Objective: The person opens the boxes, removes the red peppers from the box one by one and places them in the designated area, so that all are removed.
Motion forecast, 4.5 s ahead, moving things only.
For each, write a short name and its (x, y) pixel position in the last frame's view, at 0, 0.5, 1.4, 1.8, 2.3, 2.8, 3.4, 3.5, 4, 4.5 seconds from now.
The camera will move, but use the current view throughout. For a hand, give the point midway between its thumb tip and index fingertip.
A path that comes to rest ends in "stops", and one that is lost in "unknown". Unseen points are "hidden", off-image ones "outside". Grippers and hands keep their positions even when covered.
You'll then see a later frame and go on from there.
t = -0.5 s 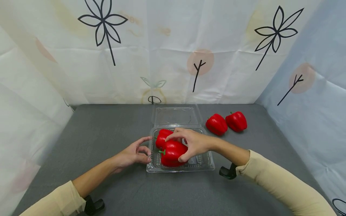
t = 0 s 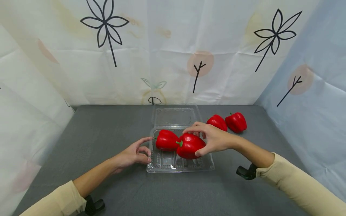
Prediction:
red bell pepper: (191, 146) (219, 138) (248, 140) stops
right hand: (189, 145) (219, 136) (251, 137) (250, 139) (249, 134) (229, 126) (193, 133) (189, 135) (173, 142) (164, 144)

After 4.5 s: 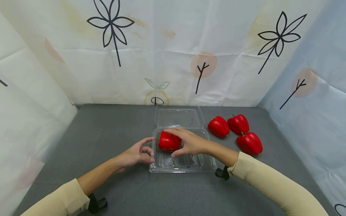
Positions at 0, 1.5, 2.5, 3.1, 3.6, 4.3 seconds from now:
red bell pepper: (170, 141) (170, 141) (174, 142) (193, 135) (212, 133) (231, 134)
right hand: (167, 144) (169, 141) (173, 140) (194, 135) (214, 131) (235, 134)

